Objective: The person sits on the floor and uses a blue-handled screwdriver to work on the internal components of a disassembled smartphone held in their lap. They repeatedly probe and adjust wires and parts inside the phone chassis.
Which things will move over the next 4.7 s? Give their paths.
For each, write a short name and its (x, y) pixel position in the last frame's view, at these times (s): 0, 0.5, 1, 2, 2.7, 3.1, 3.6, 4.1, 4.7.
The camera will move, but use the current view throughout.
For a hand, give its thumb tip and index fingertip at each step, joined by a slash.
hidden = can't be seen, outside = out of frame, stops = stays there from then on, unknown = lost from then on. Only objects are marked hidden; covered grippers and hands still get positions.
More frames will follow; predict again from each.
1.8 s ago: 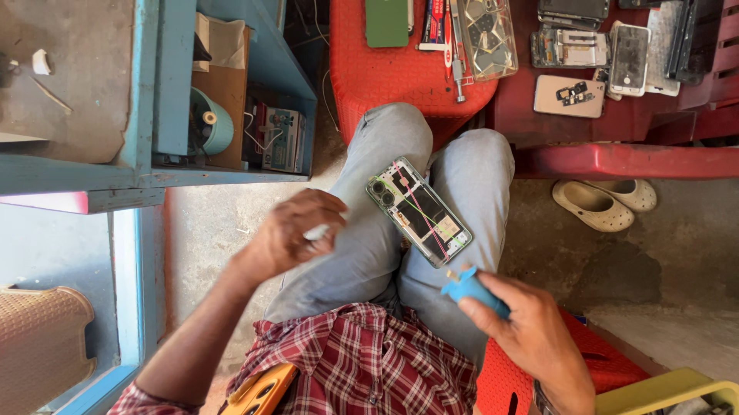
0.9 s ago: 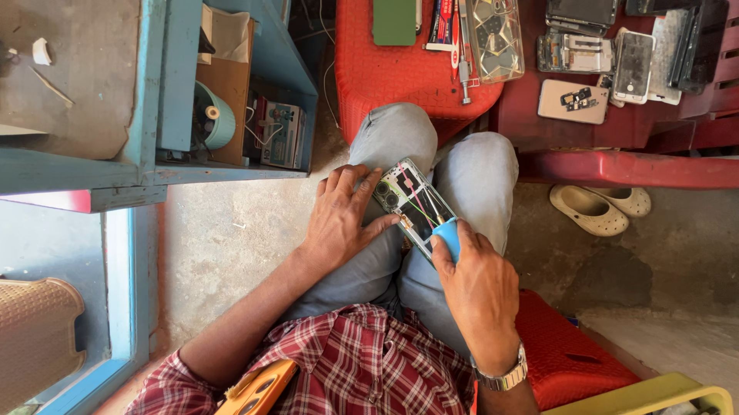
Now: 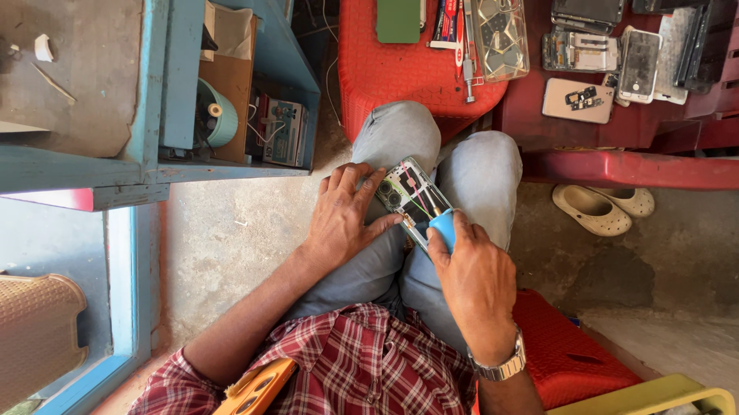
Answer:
blue-handled screwdriver: (442, 224) (443, 222) (444, 221) (443, 223) (445, 223) (457, 230) (445, 302) (471, 271) (446, 238)
left hand: (400, 222)/(381, 167) (400, 221)/(381, 168) (399, 221)/(381, 168) (400, 221)/(382, 168) (400, 220)/(383, 169) (400, 221)/(382, 167) (367, 267)/(380, 259) (337, 239)/(342, 230) (375, 218)/(359, 177)
right hand: (432, 231)/(460, 216) (432, 229)/(461, 212) (433, 230)/(462, 211) (432, 231)/(459, 209) (433, 230)/(461, 209) (447, 237)/(468, 216) (444, 321)/(446, 286) (471, 284)/(479, 257) (437, 244)/(456, 221)

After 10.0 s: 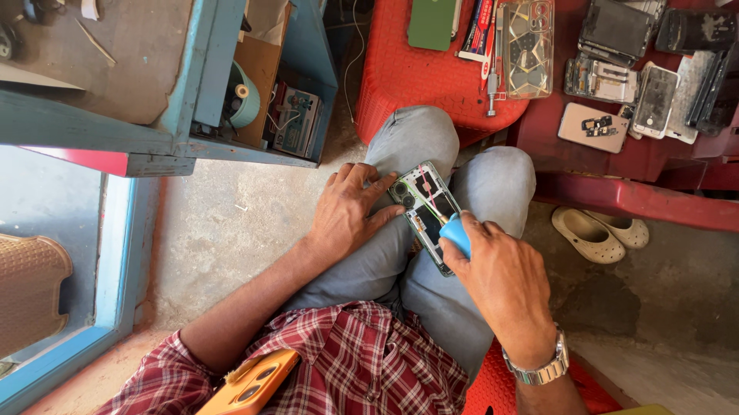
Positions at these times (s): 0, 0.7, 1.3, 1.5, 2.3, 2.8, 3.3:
blue-handled screwdriver: (453, 229) (454, 226) (470, 229) (473, 262) (478, 297) (460, 310) (489, 301)
left hand: (401, 212)/(393, 175) (400, 212)/(393, 174) (401, 212)/(394, 173) (403, 214)/(396, 172) (394, 233)/(403, 231) (383, 263)/(381, 263) (359, 242)/(356, 239)
right hand: (446, 242)/(469, 216) (445, 240)/(470, 212) (460, 242)/(482, 212) (467, 272)/(477, 245) (476, 312)/(485, 284) (463, 328)/(463, 295) (489, 316)/(496, 290)

